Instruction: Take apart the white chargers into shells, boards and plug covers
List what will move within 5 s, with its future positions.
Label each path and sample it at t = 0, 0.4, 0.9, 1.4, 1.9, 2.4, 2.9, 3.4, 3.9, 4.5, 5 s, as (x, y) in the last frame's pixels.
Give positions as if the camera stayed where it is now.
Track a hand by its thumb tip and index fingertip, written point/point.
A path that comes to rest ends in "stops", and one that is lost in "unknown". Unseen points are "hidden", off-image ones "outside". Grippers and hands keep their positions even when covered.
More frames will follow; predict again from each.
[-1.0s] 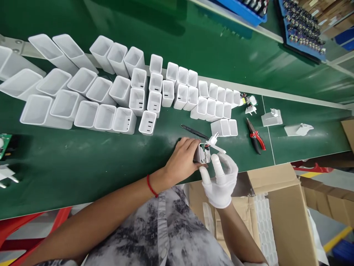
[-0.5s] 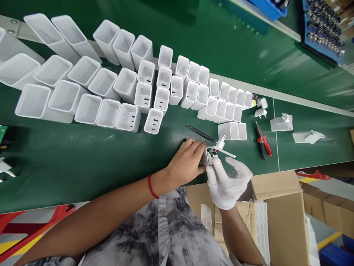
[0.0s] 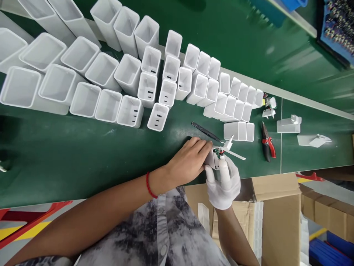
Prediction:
white charger with loose plug cover: (214, 158) (215, 158) (219, 156) (236, 165) (229, 164) (234, 168) (232, 162) (218, 161) (211, 159) (204, 158) (203, 159)
left hand: (205, 161)/(214, 146) (205, 166)/(216, 145) (205, 163)/(212, 138) (223, 182)/(229, 145) (220, 181)/(223, 147) (199, 166)/(197, 146) (201, 167)/(199, 145) (213, 174)/(220, 148) (205, 171)/(213, 147) (195, 163)/(203, 145) (195, 162)/(200, 152)
right hand: (207, 165)/(222, 159) (213, 165)/(229, 162) (216, 164)/(230, 161) (243, 169)/(241, 152) (238, 168)/(230, 151) (223, 170)/(237, 166) (227, 169)/(243, 160) (225, 162)/(216, 146) (206, 170)/(230, 160) (238, 175)/(229, 152) (216, 152)/(220, 147)

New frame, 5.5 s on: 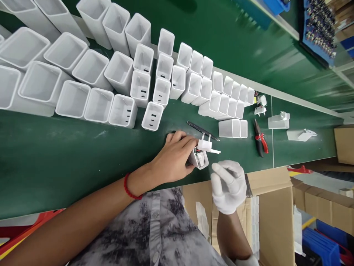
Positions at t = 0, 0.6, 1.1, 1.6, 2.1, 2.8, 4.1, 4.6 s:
white charger with loose plug cover: (200, 157) (205, 154) (206, 151) (203, 150) (202, 150) (190, 149) (203, 150) (204, 149)
black tweezers: (202, 131) (203, 130) (249, 159) (232, 160) (236, 167) (229, 174) (245, 174) (257, 179)
right hand: (214, 172)/(215, 164) (220, 146)/(216, 134) (231, 164)/(233, 153) (227, 160)/(226, 159) (233, 167)/(232, 166) (224, 172)/(227, 171) (233, 171)/(240, 167) (245, 172)/(246, 160)

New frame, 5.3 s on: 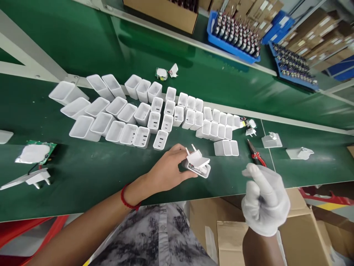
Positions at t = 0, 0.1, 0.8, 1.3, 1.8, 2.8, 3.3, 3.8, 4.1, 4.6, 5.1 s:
white charger with loose plug cover: (197, 166) (202, 166) (224, 124) (228, 110) (233, 86) (256, 92) stops
black tweezers: (244, 168) (245, 165) (252, 138) (254, 118) (240, 91) (242, 143) (243, 140) stops
white charger shell: (161, 140) (161, 140) (161, 140) (161, 140) (161, 140) (161, 140) (161, 140) (162, 146) (183, 162) stops
circuit board with plug cover: (161, 74) (161, 74) (161, 74) (161, 74) (161, 74) (161, 74) (229, 68) (225, 71) (212, 157) (196, 162) (193, 163)
left hand: (196, 174)/(195, 165) (200, 174)/(197, 166) (226, 129)/(224, 119) (223, 122)/(218, 99) (184, 173)/(195, 156) (178, 187)/(188, 176) unknown
right hand: (247, 183)/(251, 167) (239, 179)/(239, 162) (226, 150)/(219, 134) (228, 115)/(227, 114) (231, 90)/(233, 93) (250, 143)/(240, 140) (228, 94)/(224, 83) (235, 117)/(236, 101) (215, 167)/(219, 146) (198, 164)/(201, 155) (193, 162)/(199, 159)

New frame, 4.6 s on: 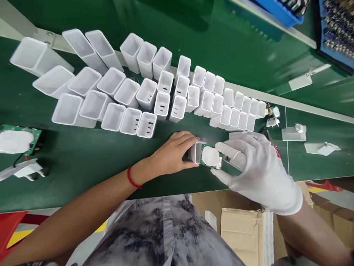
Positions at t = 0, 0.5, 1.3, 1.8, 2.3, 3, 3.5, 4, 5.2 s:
white charger shell: (195, 151) (194, 153) (196, 153) (196, 153) (198, 154) (197, 151) (196, 149) (222, 153) (212, 165)
circuit board with plug cover: (211, 156) (202, 147) (200, 143) (198, 142) (197, 145) (190, 148) (173, 149) (200, 142) (196, 149)
left hand: (197, 164)/(202, 141) (194, 162)/(201, 141) (196, 161)/(202, 141) (196, 162)/(201, 141) (197, 162)/(200, 141) (188, 168)/(195, 145) (174, 160)/(178, 146) (174, 158)/(179, 145) (203, 137)/(203, 131)
right hand: (215, 161)/(221, 151) (210, 159)/(219, 156) (206, 155)/(214, 154) (206, 155)/(213, 155) unknown

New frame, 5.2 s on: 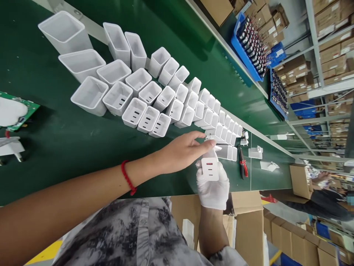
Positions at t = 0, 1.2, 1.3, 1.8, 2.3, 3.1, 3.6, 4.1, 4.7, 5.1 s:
white charger shell: (210, 166) (275, 87) (269, 77) (255, 97) (253, 113) stops
circuit board with plug cover: (211, 149) (289, 72) (282, 62) (263, 87) (256, 108) stops
white charger shell: (161, 126) (161, 126) (161, 126) (183, 130) (174, 142) (183, 153) (184, 154) (184, 155) stops
circuit board with plug cover: hidden hidden hidden hidden hidden outside outside outside (215, 154) (193, 155)
left hand: (217, 141)/(207, 137) (187, 145)/(207, 135) unknown
right hand: (217, 160)/(204, 150) (248, 93)/(247, 81) (246, 78)/(245, 71) (240, 98)/(241, 92) (304, 160)/(295, 157) (238, 102)/(234, 93) outside outside (213, 163)/(224, 141) (196, 160)/(200, 145)

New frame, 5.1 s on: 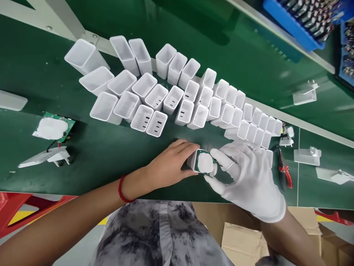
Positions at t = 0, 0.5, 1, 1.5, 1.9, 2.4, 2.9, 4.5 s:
white charger shell: (194, 160) (192, 159) (196, 159) (194, 155) (200, 155) (205, 150) (221, 162) (216, 172)
circuit board with plug cover: (205, 163) (200, 161) (204, 161) (202, 152) (209, 154) (213, 149) (221, 142) (213, 169)
left hand: (196, 172)/(201, 149) (194, 172)/(201, 149) (198, 173)/(200, 151) (188, 174)/(196, 150) (159, 180)/(167, 161) (157, 175)/(166, 162) (174, 180)/(181, 160) (204, 186)/(209, 142)
right hand: (209, 168)/(213, 151) (203, 166)/(214, 163) (208, 183)/(210, 165) (198, 166)/(198, 159) (209, 167)/(211, 157) (210, 162)/(214, 151) (232, 160)/(222, 144) (209, 179)/(259, 171)

